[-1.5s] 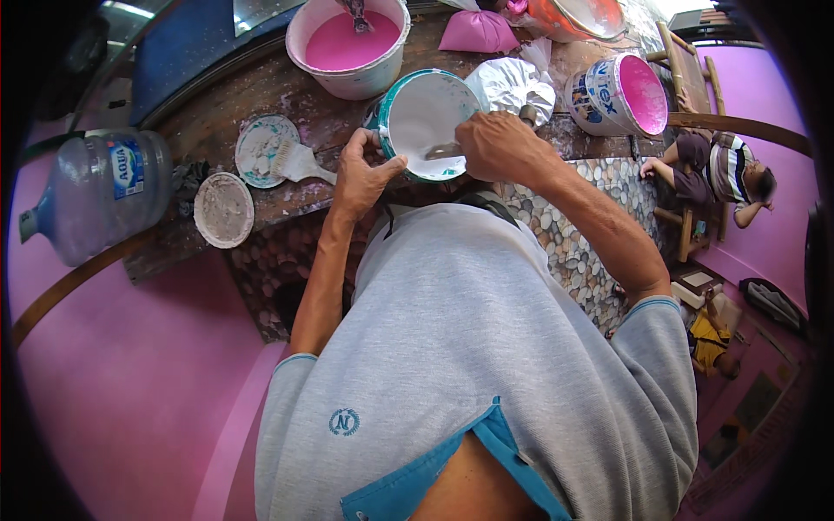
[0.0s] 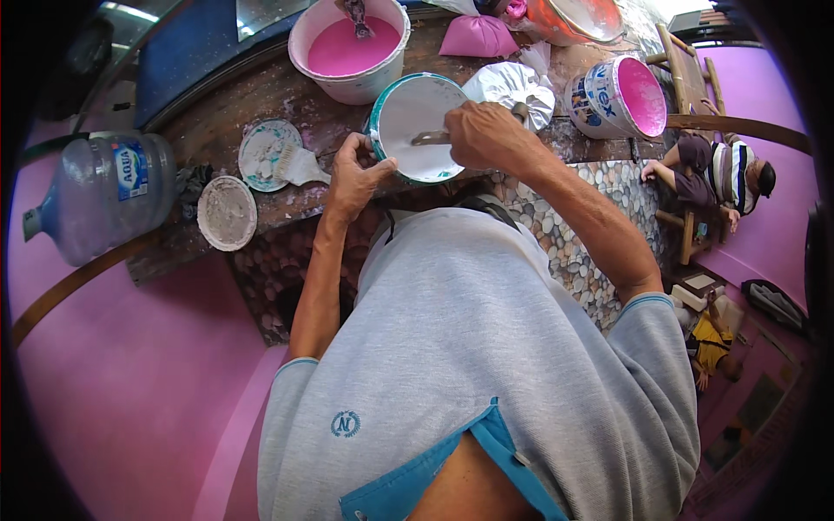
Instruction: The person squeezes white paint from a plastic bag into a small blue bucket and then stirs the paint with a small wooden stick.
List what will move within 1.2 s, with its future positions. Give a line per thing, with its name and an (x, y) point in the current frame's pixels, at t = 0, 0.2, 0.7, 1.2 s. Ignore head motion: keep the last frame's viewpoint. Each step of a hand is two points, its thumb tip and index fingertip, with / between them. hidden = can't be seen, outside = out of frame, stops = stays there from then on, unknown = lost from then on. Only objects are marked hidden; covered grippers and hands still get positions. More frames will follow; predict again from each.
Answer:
small wooden stirring stick: (439, 137) (433, 109) (441, 122) (444, 123)
right hand: (463, 131)/(463, 131) (456, 112)/(456, 110) (459, 126)/(459, 125) (462, 127)/(459, 126)

